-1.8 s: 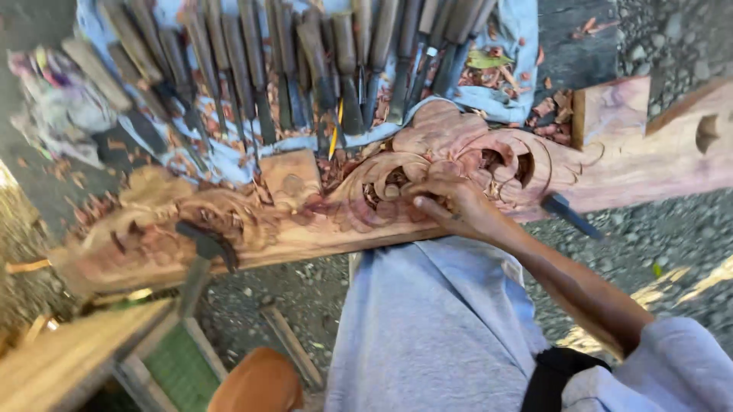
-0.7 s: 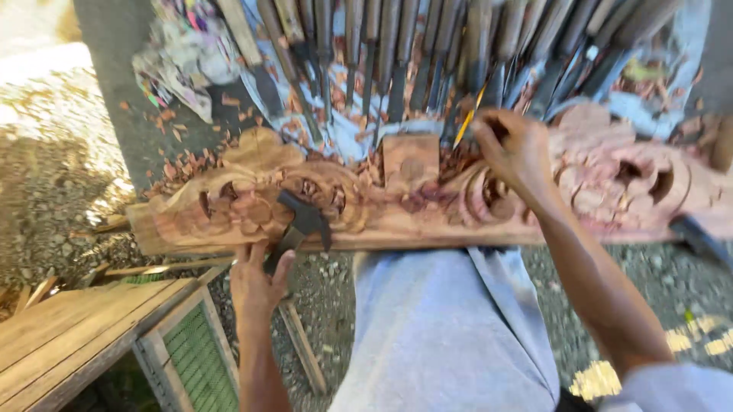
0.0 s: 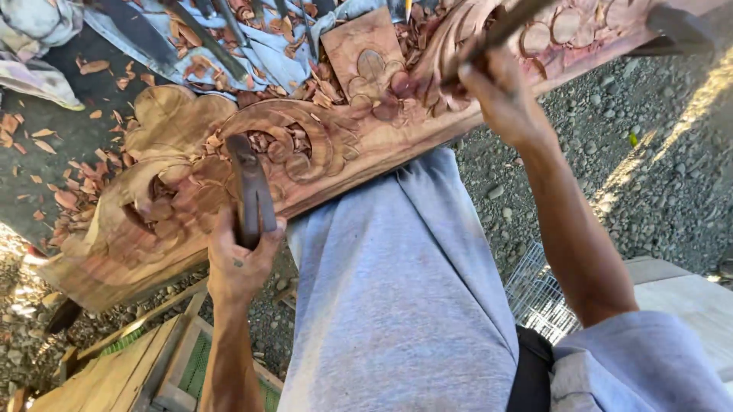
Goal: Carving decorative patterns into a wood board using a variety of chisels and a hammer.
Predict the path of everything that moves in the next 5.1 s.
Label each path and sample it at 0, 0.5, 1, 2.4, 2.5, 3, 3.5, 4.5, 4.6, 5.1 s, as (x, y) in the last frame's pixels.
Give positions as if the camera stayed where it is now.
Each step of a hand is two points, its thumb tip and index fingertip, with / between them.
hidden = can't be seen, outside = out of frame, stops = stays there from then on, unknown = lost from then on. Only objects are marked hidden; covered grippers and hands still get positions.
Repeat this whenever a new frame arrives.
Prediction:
claw hammer: (250, 200) (417, 115) (732, 188) (310, 130) (257, 160) (257, 172) (221, 192) (224, 227) stops
wide flat chisel with dark handle: hidden hidden hidden hidden hidden outside outside outside outside (549, 234)
wooden-handled carving gouge: (498, 34) (510, 98) hidden (600, 68) outside outside outside hidden hidden hidden
left hand: (278, 222)/(255, 215) (406, 165)/(382, 128) (642, 170)/outside (312, 172)/(296, 133) (275, 191)/(243, 178) (271, 200)/(238, 186) (234, 216)/(198, 198) (422, 176)/(422, 153) (426, 187)/(427, 161) (534, 273)/(518, 242)
right hand: (460, 69)/(461, 66) (455, 114)/(458, 97) (362, 84)/(391, 24) (539, 70)/(540, 66) (534, 30)/(541, 26) outside outside outside outside (526, 227)/(531, 211)

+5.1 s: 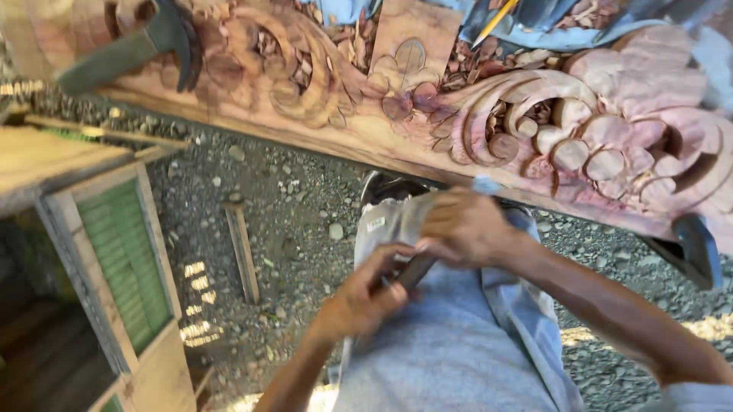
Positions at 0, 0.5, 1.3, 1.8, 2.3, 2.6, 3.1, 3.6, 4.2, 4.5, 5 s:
wide flat chisel with dark handle: (429, 254) (408, 226) (403, 230) (402, 221) (406, 230) (408, 225) (405, 217) (402, 215) (399, 223) (398, 225) (389, 222)
left hand: (402, 284)/(409, 253) (403, 272)/(399, 245) (400, 271)/(397, 255) (392, 267)/(390, 244) (407, 281)/(403, 259) (405, 276)/(403, 257) (401, 264)/(401, 251) (384, 292)/(387, 299) (382, 284)/(387, 295) (388, 281)/(388, 297) (387, 277)/(384, 254)
right hand: (424, 245)/(437, 236) (395, 238)/(408, 228) (391, 240)/(403, 234) (387, 237)/(403, 231) (396, 237)/(412, 237) (396, 240)/(407, 237) (391, 234)/(405, 228) (391, 223)/(409, 219) (389, 222)/(409, 217) (385, 221)/(405, 215) (375, 246)/(394, 235)

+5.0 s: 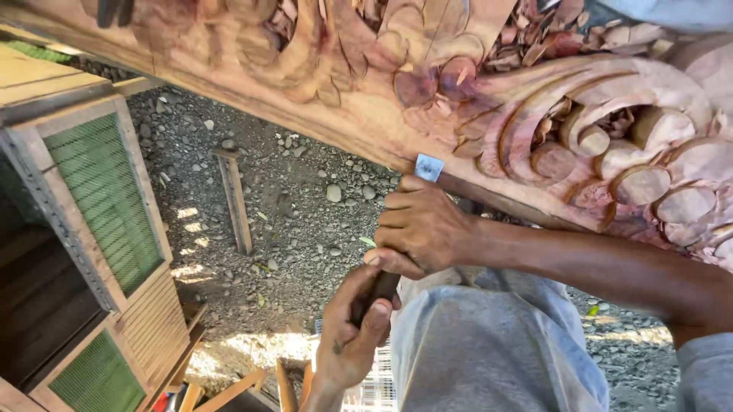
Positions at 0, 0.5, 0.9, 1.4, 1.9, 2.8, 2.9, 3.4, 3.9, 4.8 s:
wide flat chisel with dark handle: (395, 252) (401, 250) (402, 243) (405, 245) (404, 254) (400, 235) (411, 279) (417, 289) (420, 289) (411, 290)
left hand: (380, 310)/(381, 269) (390, 294)/(391, 270) (390, 290)/(392, 271) (347, 329)/(352, 329) (351, 336)/(355, 337) (356, 311)/(355, 319) (375, 312)/(366, 328) (378, 246)/(383, 236) (385, 117)/(397, 93) (375, 209)/(365, 169)
right hand: (371, 264)/(398, 251) (381, 250)/(407, 246) (380, 247)/(408, 246) (383, 241)/(414, 241) (384, 236)/(413, 239) (389, 232)/(413, 233) (410, 280)/(417, 254) (395, 292)/(426, 279) (399, 288)/(433, 282) (388, 291)/(423, 279)

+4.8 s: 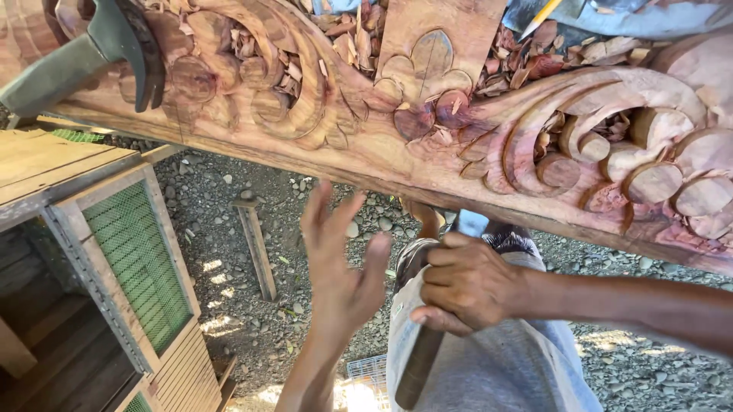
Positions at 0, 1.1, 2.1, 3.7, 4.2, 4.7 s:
claw hammer: (89, 55) (89, 55) (89, 55) (88, 79) (146, 67) (203, 242)
wide flat chisel with dark handle: (435, 315) (415, 268) (436, 251) outside outside hidden
wooden-handled carving gouge: hidden hidden hidden outside (724, 127) (661, 179)
left hand: (391, 241)/(378, 206) (406, 311)/(402, 296) (392, 320)/(391, 296) (126, 137)/(38, 89) (153, 115)/(112, 53) (217, 332)/(198, 278)
right hand: (412, 317)/(446, 302) (397, 271)/(424, 263) (414, 253)/(442, 248) outside (643, 145)/(630, 163) (527, 216)/(557, 200)

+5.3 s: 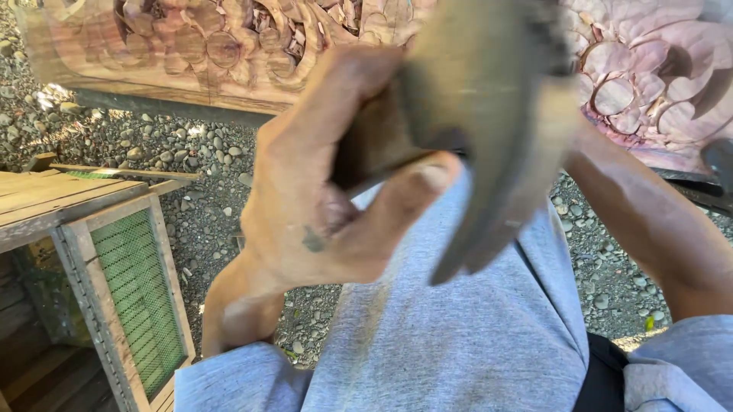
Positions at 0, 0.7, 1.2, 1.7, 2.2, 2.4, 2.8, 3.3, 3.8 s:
claw hammer: (447, 114) (488, 125) (531, 127) (491, 111) (514, 92) (534, 100) (483, 116) (435, 85) (481, 99)
left hand: (434, 162)/(399, 80) (478, 112)/(501, 74) (482, 143)/(536, 68) (485, 79)/(495, 53) (480, 106)/(520, 14) (492, 112)/(546, 18) (455, 86)/(463, 68) (415, 98)/(427, 41) (445, 103)/(478, 43)
right hand: (458, 93)/(455, 66) (486, 104)/(482, 84) (477, 84)/(469, 63) (490, 95)/(478, 73) (465, 92)/(472, 52) (457, 95)/(470, 49) (460, 97)/(484, 53) (475, 113)/(504, 53) (488, 98)/(498, 54)

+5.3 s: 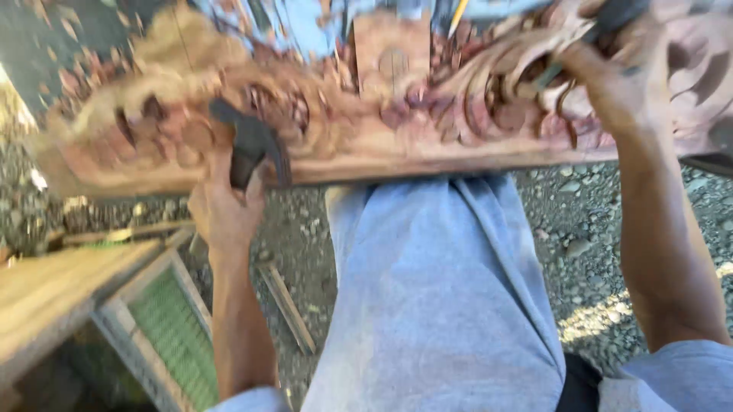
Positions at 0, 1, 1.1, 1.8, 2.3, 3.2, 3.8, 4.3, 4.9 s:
claw hammer: (247, 149) (224, 150) (237, 143) stops
wide flat chisel with dark handle: (410, 8) outside outside (412, 221) (390, 180) (372, 164) (367, 151) (369, 160) (372, 157)
left hand: (266, 165)/(237, 144) (277, 149)/(280, 131) (311, 155)/(319, 139) (408, 262)/(409, 234) (376, 194)/(383, 178) (361, 166)/(371, 157) (359, 151)/(372, 144) (360, 157)/(370, 149) (367, 146)/(382, 138)

